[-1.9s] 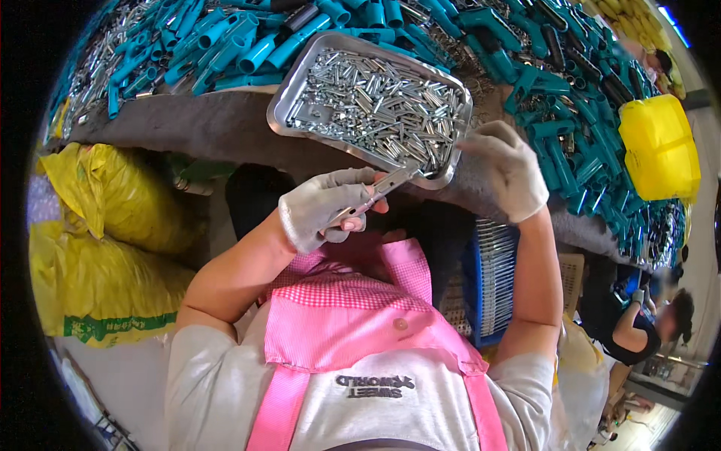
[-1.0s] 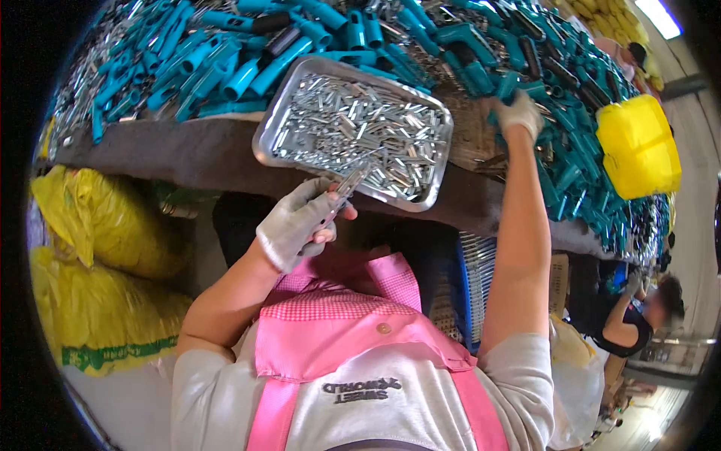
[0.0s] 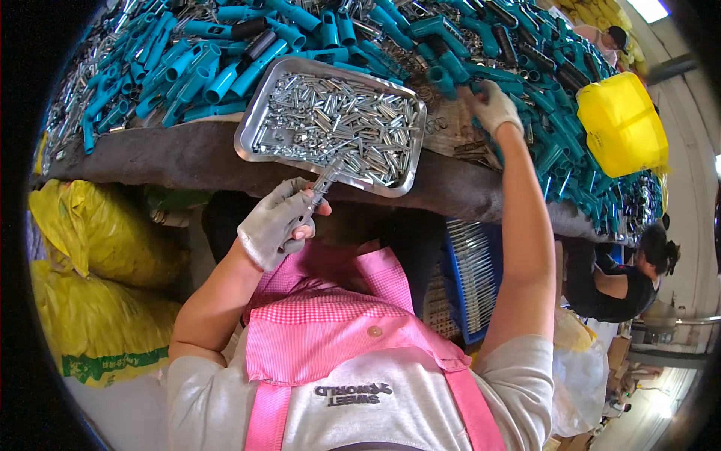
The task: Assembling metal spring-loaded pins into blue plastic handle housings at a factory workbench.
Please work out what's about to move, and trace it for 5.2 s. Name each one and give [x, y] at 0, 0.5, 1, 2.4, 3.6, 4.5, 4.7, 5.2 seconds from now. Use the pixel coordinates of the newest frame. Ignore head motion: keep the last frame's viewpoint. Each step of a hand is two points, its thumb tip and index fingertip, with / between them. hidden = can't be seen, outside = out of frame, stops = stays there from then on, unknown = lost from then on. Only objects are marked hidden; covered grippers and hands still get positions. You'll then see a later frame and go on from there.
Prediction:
slotted metal barrel insert: [321, 189] [314, 189] [332, 225] [336, 236] hidden [251, 271] [251, 266] [250, 264]
teal slotted sleeve housing: hidden [460, 75] [385, 205] [318, 244] [308, 195] [243, 199] [246, 192] [267, 183]
left hand: [309, 193]/[315, 189] [301, 193]/[312, 186] [324, 227]/[333, 217] [314, 232]/[328, 229] [295, 209]/[308, 198] [232, 200]/[256, 202] [235, 191]/[254, 198] [249, 196]/[269, 184]
right hand: [468, 95]/[485, 84] [483, 93]/[485, 87] [416, 176]/[404, 183] [337, 193]/[322, 194] [319, 216]/[318, 198] [295, 137]/[299, 127] [295, 147]/[298, 139] [275, 200]/[283, 195]

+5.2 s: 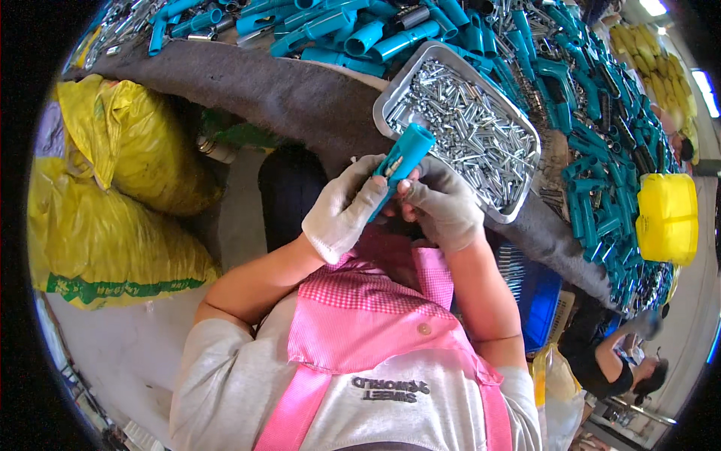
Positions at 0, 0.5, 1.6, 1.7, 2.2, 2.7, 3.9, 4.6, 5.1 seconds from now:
slotted metal barrel insert: [344, 243] [343, 240] [349, 262] [353, 261] [351, 262] [355, 224] hidden hidden hidden
teal slotted sleeve housing: [399, 167] [362, 160] [397, 178] [399, 180] [400, 182] [362, 144] [349, 136] [412, 199] [443, 209]
black grip tube with white lettering: hidden hidden hidden hidden hidden outside [437, 56] [453, 189] [484, 203]
left hand: [382, 176]/[397, 168] [359, 157]/[370, 160] [389, 165]/[430, 180] [391, 167]/[428, 185] [389, 167]/[424, 192] [333, 139]/[375, 140] [343, 160]/[342, 144] [427, 213]/[434, 180] [467, 227]/[471, 187]
right hand: [401, 187]/[407, 184] [424, 128]/[421, 117] [412, 195]/[416, 185] [413, 194]/[419, 183] [422, 192]/[403, 183] [351, 235]/[348, 220] [432, 84]/[443, 31] [551, 206]/[545, 193] [547, 209]/[544, 197]

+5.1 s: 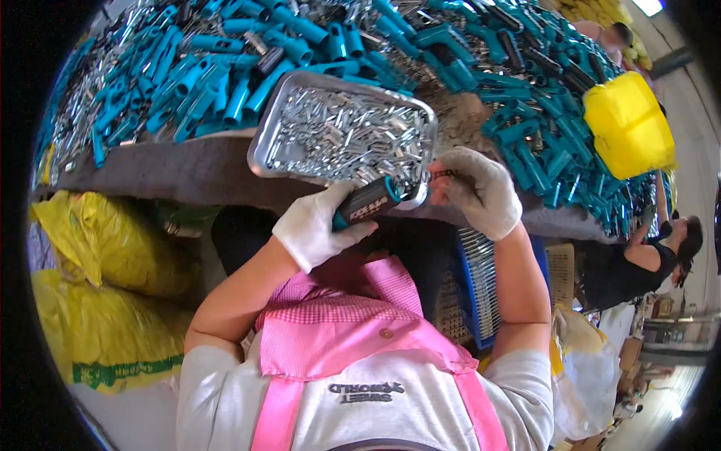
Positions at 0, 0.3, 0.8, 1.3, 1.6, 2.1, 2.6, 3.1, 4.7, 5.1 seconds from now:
slotted metal barrel insert: hidden hidden hidden hidden hidden hidden hidden hidden [247, 65] [231, 98]
teal slotted sleeve housing: [339, 221] [318, 224] [299, 240] [297, 234] [296, 230] [300, 308] hidden hidden [292, 120] [240, 133]
black grip tube with white lettering: [367, 202] [342, 205] [321, 225] [287, 213] [313, 210] [320, 305] [320, 301] [279, 254] [334, 180] [250, 180]
dark coil spring: [440, 174] [407, 196] hidden hidden hidden hidden hidden hidden hidden hidden
teal pistol-grip handle: [453, 73] [453, 73] [453, 73] [442, 69] [467, 128] [374, 291] [379, 286] [340, 232] [377, 235] [280, 240]
left hand: [369, 229]/[360, 190] [345, 233]/[349, 188] [331, 251]/[333, 219] [301, 237]/[302, 217] [325, 233]/[317, 198] [325, 325]/[331, 298] [317, 307]/[322, 287] [301, 276]/[295, 244] [265, 151]/[248, 94] [221, 121]/[253, 114]
right hand: [450, 178]/[439, 167] [418, 201]/[407, 192] [355, 215]/[349, 192] [448, 79]/[466, 63] [471, 149]/[471, 109] [396, 296]/[379, 273] [372, 298]/[370, 296] [395, 276]/[358, 232] [354, 256]/[367, 199] [424, 135]/[422, 113]

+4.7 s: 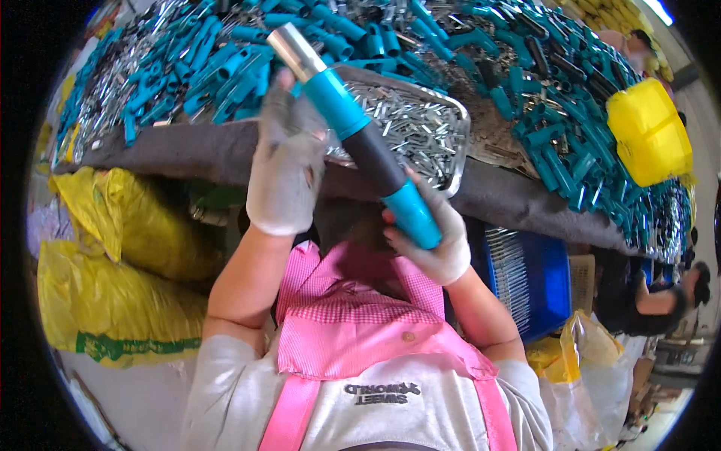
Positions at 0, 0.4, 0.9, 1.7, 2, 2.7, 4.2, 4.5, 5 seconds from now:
slotted metal barrel insert: [294, 50] [274, 82] [371, 174] [400, 233] [388, 241] [380, 239] [356, 243] [356, 243] [349, 243]
teal slotted sleeve housing: [335, 104] [281, 115] [363, 212] [364, 241] [351, 253] [348, 247] [327, 252] [326, 252] [318, 251]
black grip tube with white lettering: [374, 159] [290, 159] [353, 241] hidden hidden hidden hidden hidden hidden
teal pistol-grip handle: [412, 214] [321, 215] [351, 255] [294, 246] [263, 248] [239, 239] [220, 242] [215, 239] [212, 248]
short metal nozzle tube: hidden hidden [539, 92] [425, 221] [418, 235] [409, 236] [385, 239] [387, 240] [379, 238]
left hand: [311, 126]/[295, 76] [263, 102]/[295, 98] [359, 197]/[380, 188] [381, 252]/[389, 235] [375, 264]/[380, 238] [354, 253]/[359, 228] [332, 255]/[335, 232] [330, 256]/[333, 233] [326, 255]/[326, 234]
right hand: [387, 236]/[403, 182] [457, 128]/[454, 107] [524, 110]/[525, 99] [447, 228]/[427, 222] [435, 248]/[415, 234] [417, 248]/[408, 225] [389, 224]/[378, 217] [384, 233]/[373, 231] [376, 245]/[365, 232]

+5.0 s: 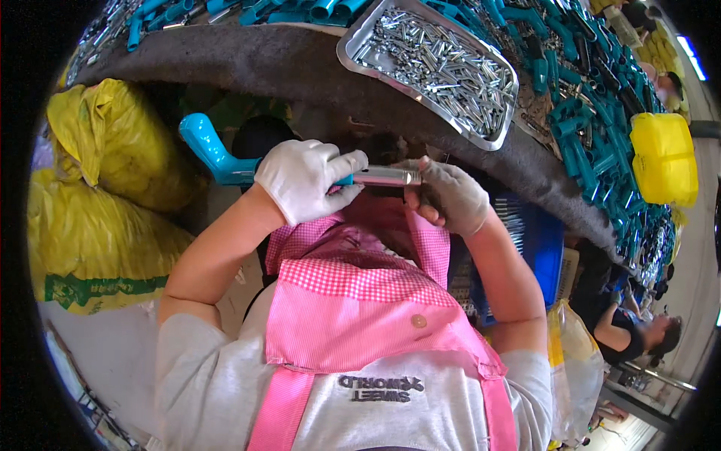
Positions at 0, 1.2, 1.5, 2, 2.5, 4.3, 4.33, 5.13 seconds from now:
teal pistol-grip handle: [214, 154] [390, 232] [383, 250] [369, 245] hidden hidden hidden hidden
left hand: [351, 185]/[355, 161] [363, 211]/[362, 217] [366, 237]/[365, 235] [339, 243]/[333, 244] [364, 184]/[355, 187] [359, 178]/[353, 179] [359, 178]/[351, 181] [346, 176]/[341, 184]
right hand: [411, 183]/[397, 168] [387, 245]/[397, 223] [382, 251]/[387, 230] [366, 241]/[366, 218] [356, 217]/[362, 215] [349, 218]/[361, 210] [349, 219]/[362, 212] [356, 208]/[359, 210]

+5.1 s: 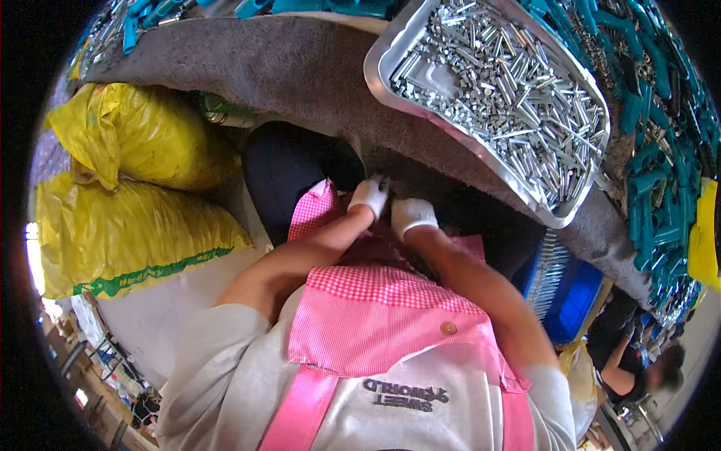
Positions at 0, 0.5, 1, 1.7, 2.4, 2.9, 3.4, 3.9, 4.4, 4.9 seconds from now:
black grip tube with white lettering: hidden hidden hidden [413, 211] hidden hidden hidden [397, 215] hidden hidden
teal pistol-grip handle: hidden hidden hidden [448, 238] [420, 244] [414, 238] [389, 205] hidden hidden hidden
left hand: [391, 178]/[385, 183] [384, 176]/[384, 180] [380, 182]/[383, 178] [361, 146]/[363, 149] [399, 218]/[397, 214] [400, 228]/[396, 232] [395, 205]/[393, 207] [410, 193]/[412, 193] [397, 182]/[388, 189] [396, 175]/[389, 181]
right hand: [397, 216]/[401, 216] [396, 220]/[397, 216] [392, 222]/[394, 219] [431, 257]/[450, 229] [423, 261]/[421, 240] [419, 250]/[417, 231] [400, 221]/[401, 218] [404, 232]/[409, 205] [401, 218]/[404, 218] [398, 213]/[401, 212]

